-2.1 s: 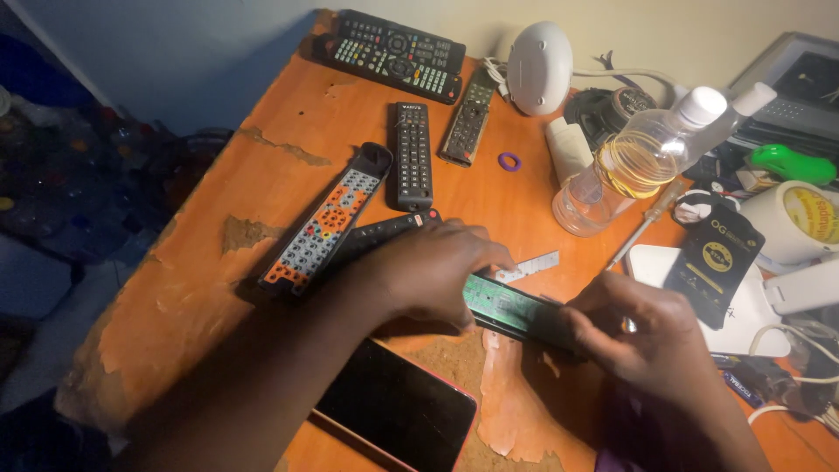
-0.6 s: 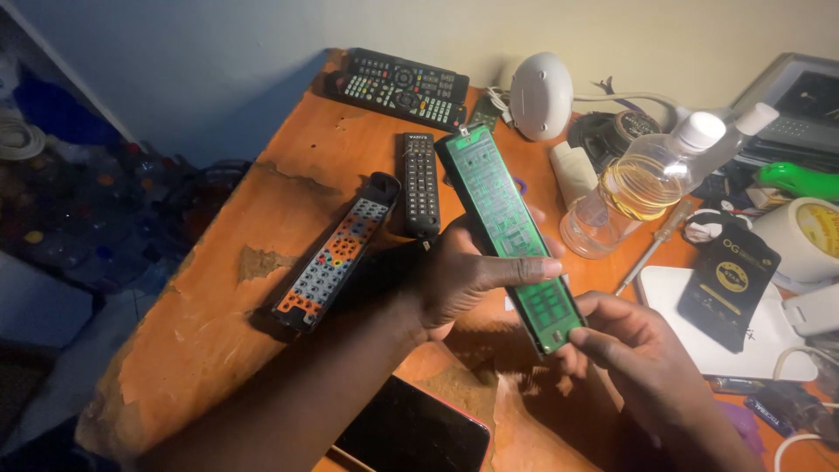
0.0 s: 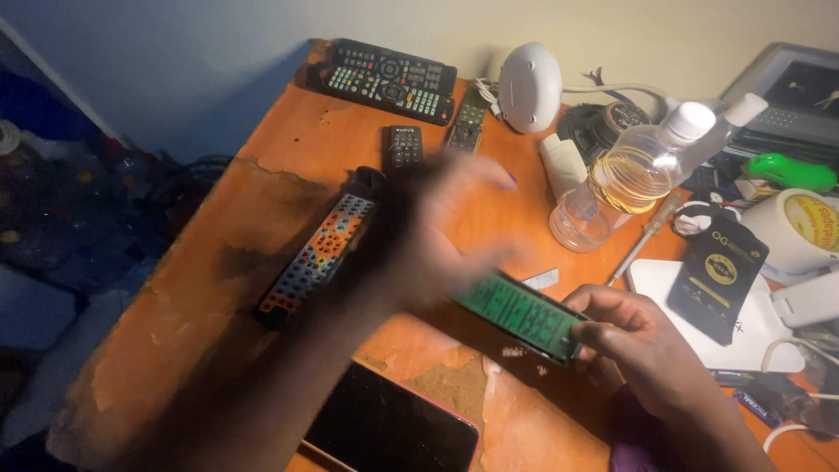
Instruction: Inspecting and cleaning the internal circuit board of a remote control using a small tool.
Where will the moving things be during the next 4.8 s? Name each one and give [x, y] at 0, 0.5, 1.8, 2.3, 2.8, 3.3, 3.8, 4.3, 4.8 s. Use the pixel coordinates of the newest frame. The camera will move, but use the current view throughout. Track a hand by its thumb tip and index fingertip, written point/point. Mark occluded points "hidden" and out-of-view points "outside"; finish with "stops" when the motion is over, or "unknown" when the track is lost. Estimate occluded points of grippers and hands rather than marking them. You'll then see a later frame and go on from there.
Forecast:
opened remote with green circuit board: [492, 302] [469, 316] [469, 327] stops
small thin metal tool: hidden hidden [574, 339] [576, 347] [566, 358] [564, 360] [566, 358] [566, 351] [573, 340]
left hand: [521, 242]/[508, 185] [506, 366]/[546, 317] [524, 370]/[560, 312] [521, 369]/[554, 316] [518, 369]/[554, 315] [516, 371]/[554, 324] stops
right hand: [576, 331]/[568, 331] [584, 306]/[565, 311] [573, 347]/[586, 354] [575, 356]/[597, 366] [568, 368]/[584, 377] [569, 372]/[586, 376] [570, 369]/[587, 375] [570, 358]/[591, 369] [576, 349]/[585, 354]

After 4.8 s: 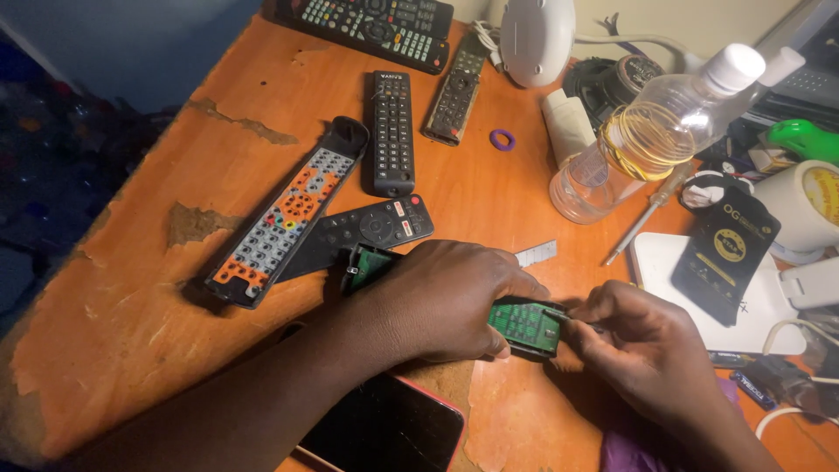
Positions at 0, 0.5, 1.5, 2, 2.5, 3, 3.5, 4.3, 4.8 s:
small thin metal tool: [569, 320] [567, 327] [565, 318] [563, 329] [564, 328] [567, 319] [564, 334] [560, 339] [560, 342]
right hand: [571, 329]/[581, 334] [568, 331]/[582, 342] [567, 327]/[582, 338] [565, 335]/[585, 344] [566, 333]/[580, 343] [570, 330]/[585, 338] [563, 344]/[588, 358] stops

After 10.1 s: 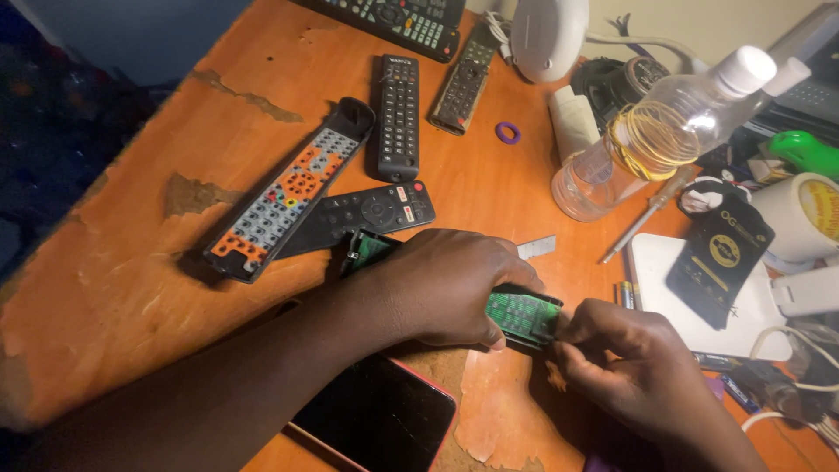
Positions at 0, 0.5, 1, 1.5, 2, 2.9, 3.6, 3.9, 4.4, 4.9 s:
right hand: [556, 347]/[581, 357] [554, 343]/[576, 357] [559, 336]/[580, 349] [552, 346]/[574, 355] [554, 352]/[571, 364] [558, 351]/[574, 361] [551, 343]/[569, 356] [549, 352]/[567, 361] [550, 344]/[565, 355] [547, 348]/[562, 362]

